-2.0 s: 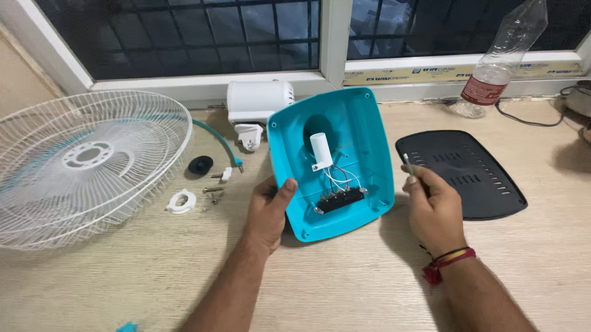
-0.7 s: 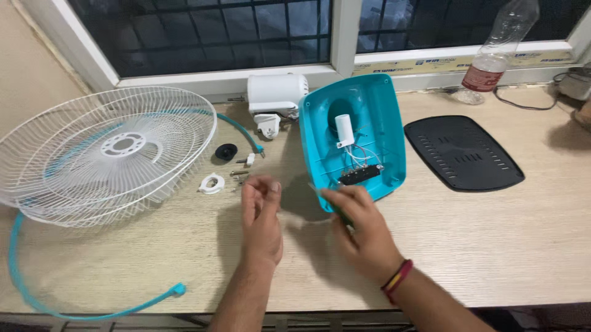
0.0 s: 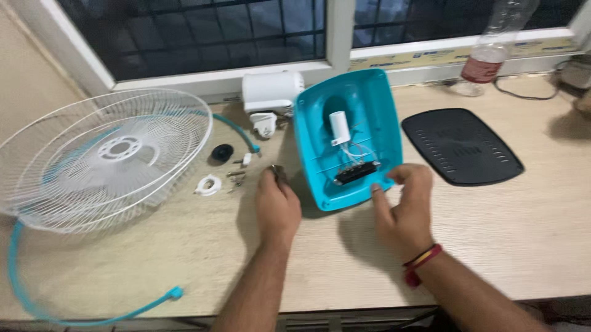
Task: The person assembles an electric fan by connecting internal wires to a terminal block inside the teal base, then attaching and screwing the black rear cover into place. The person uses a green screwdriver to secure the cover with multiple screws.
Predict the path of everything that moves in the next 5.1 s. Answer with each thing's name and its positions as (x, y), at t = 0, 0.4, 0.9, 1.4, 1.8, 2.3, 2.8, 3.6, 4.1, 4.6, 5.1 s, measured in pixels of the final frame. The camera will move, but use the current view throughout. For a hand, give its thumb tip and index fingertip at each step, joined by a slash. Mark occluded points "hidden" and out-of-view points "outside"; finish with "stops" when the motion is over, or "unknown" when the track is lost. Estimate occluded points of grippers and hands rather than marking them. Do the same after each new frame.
black vented cover: (462, 146) (461, 142) (445, 146) (439, 156) (414, 92) (365, 133) (349, 143) (385, 150) (381, 156) (395, 124) (388, 142)
left hand: (282, 180)/(277, 170) (277, 172)/(270, 148) (269, 137)/(267, 117) (293, 140)/(271, 123) (332, 127)/(328, 118) (330, 127)/(325, 156) (313, 127)/(315, 152) (345, 161)/(346, 146) (343, 134)/(338, 120) (373, 158)/(361, 149) (356, 132)/(334, 115)
right hand: (376, 187)/(390, 173) (432, 181)/(448, 169) (447, 155)/(503, 138) (451, 167)/(493, 149) (417, 139)/(418, 98) (353, 182)/(377, 136) (392, 160)/(392, 147) (415, 162)/(418, 146) (415, 162)/(413, 152) (403, 167)/(401, 157) (431, 153)/(416, 144)

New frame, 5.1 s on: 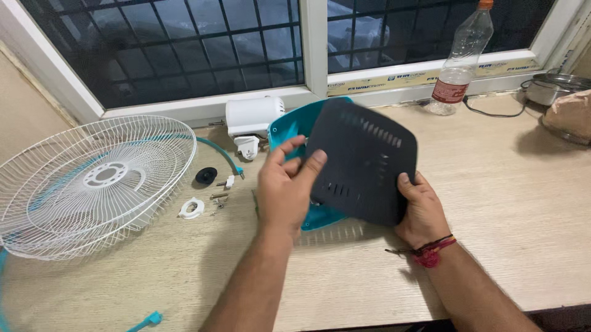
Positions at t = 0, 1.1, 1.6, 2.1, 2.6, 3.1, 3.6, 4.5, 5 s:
teal fan base: (295, 127) (295, 127) (295, 127) (240, 147) (248, 152) (257, 144) (255, 139) (251, 132) (252, 128)
black vented cover: (360, 164) (317, 167) (312, 167) (312, 166) (314, 167) (318, 166) (315, 164) stops
left hand: (323, 158)/(306, 141) (282, 192)/(267, 180) (288, 204)/(259, 179) (287, 201)/(257, 176) (291, 201)/(284, 193) (298, 187)/(286, 175) (297, 186)/(292, 176) (293, 186)/(290, 176) (293, 187)/(270, 167)
right hand: (402, 172)/(391, 164) (357, 191)/(363, 186) (348, 195)/(362, 192) (346, 192)/(361, 155) (349, 189)/(351, 173) (354, 186)/(356, 179) (360, 193)/(358, 173) (337, 128)/(338, 127) (324, 102)/(320, 102)

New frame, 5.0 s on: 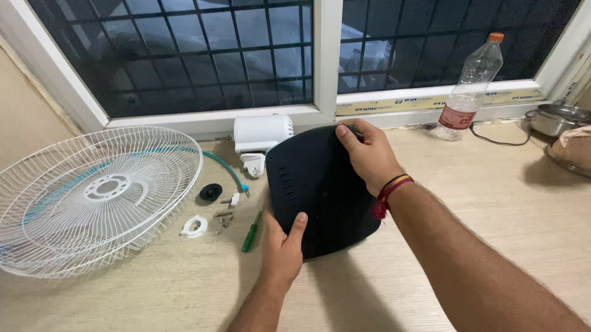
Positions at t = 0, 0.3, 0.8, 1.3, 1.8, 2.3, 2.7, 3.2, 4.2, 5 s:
teal fan base: (269, 155) (276, 161) (288, 171) (299, 181) (305, 183) (309, 175) (308, 181) stops
black vented cover: (323, 193) (324, 195) (326, 194) (350, 185) (357, 190) (357, 179) stops
small metal screw: hidden hidden hidden hidden hidden hidden hidden hidden (291, 268) (373, 231)
left hand: (303, 214)/(279, 192) (280, 152)/(282, 138) (300, 192)/(269, 158) (345, 238)/(323, 231) (351, 248)/(332, 236) (352, 237)/(328, 238) (293, 227)/(295, 222) (211, 240)/(207, 231) (287, 267)/(285, 263) (323, 248)/(317, 247)
right hand: (338, 129)/(333, 128) (340, 133)/(334, 134) (339, 176)/(345, 163) (381, 206)/(393, 189) (389, 206)/(396, 194) (385, 210)/(401, 199) (376, 229)/(381, 237) (309, 272)/(315, 270) (302, 281)/(303, 264) (378, 230)/(370, 229)

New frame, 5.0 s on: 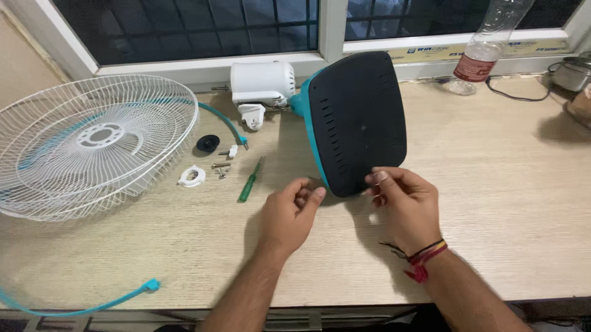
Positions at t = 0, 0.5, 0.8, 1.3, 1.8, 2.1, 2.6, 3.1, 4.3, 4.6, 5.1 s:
green screwdriver: (250, 181) (250, 181) (250, 181) (250, 181) (250, 181) (250, 181) (250, 181) (250, 181) (326, 172) (336, 175) (404, 171)
small metal screw: (372, 176) (346, 196) (341, 198) (339, 196) (341, 193) hidden hidden hidden hidden hidden (350, 190)
left hand: (322, 193)/(315, 193) (336, 183)/(331, 184) (336, 183)/(330, 190) (336, 184)/(330, 190) (337, 187)/(329, 190) (340, 191)/(328, 192) (341, 193)/(324, 191) (337, 190)/(326, 190) (318, 198)/(319, 194) (326, 199)/(324, 199) (324, 180)/(303, 164)
right hand: (377, 175)/(369, 174) (350, 201)/(349, 198) (346, 203)/(346, 197) (342, 198)/(340, 194) (341, 194)/(342, 194) (368, 194)/(369, 178) (407, 202)/(408, 192) (354, 207)/(356, 216) (334, 191)/(330, 187) (334, 189)/(328, 192) (405, 169)/(398, 171)

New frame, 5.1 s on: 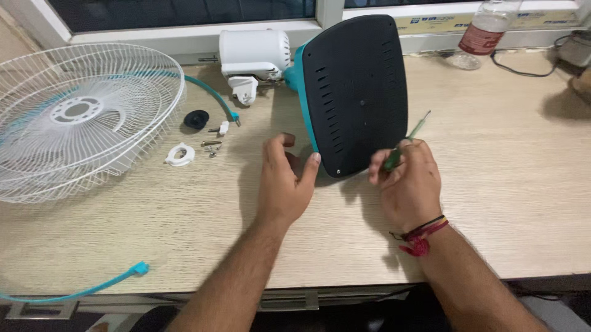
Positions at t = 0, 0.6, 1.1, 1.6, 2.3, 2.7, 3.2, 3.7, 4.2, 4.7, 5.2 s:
green screwdriver: (402, 148) (383, 187) (378, 187) (369, 183) (360, 176) (360, 174) (366, 175) (364, 175) (356, 174) (371, 169) (384, 185)
left hand: (317, 157)/(294, 141) (343, 158)/(329, 145) (338, 159)/(325, 140) (340, 157)/(324, 139) (339, 157)/(326, 143) (341, 157)/(326, 141) (341, 157)/(324, 141) (340, 157)/(324, 140) (340, 154)/(324, 136) (340, 156)/(325, 140) (338, 156)/(326, 141)
right hand: (403, 145)/(395, 148) (378, 190)/(380, 182) (370, 191)/(373, 184) (368, 191)/(365, 182) (366, 174)/(371, 180) (369, 184)/(373, 185) (366, 178)/(371, 182) (371, 185)/(375, 185) (363, 176)/(365, 177) (373, 181)/(373, 171) (382, 187)/(382, 185)

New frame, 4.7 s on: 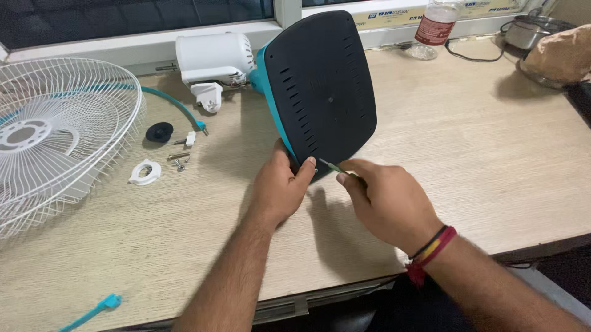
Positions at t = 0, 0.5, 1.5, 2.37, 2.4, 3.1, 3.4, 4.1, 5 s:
green screwdriver: (342, 172) (356, 187) (341, 194) (327, 175) (327, 174) (326, 174) (340, 166) (340, 178) (326, 174)
right hand: (345, 184)/(344, 173) (353, 189)/(353, 187) (339, 197)/(346, 197) (338, 175)/(346, 183) (338, 174)/(345, 181) (339, 174)/(349, 178) (345, 172)/(347, 173) (342, 183)/(345, 182) (336, 172)/(349, 186)

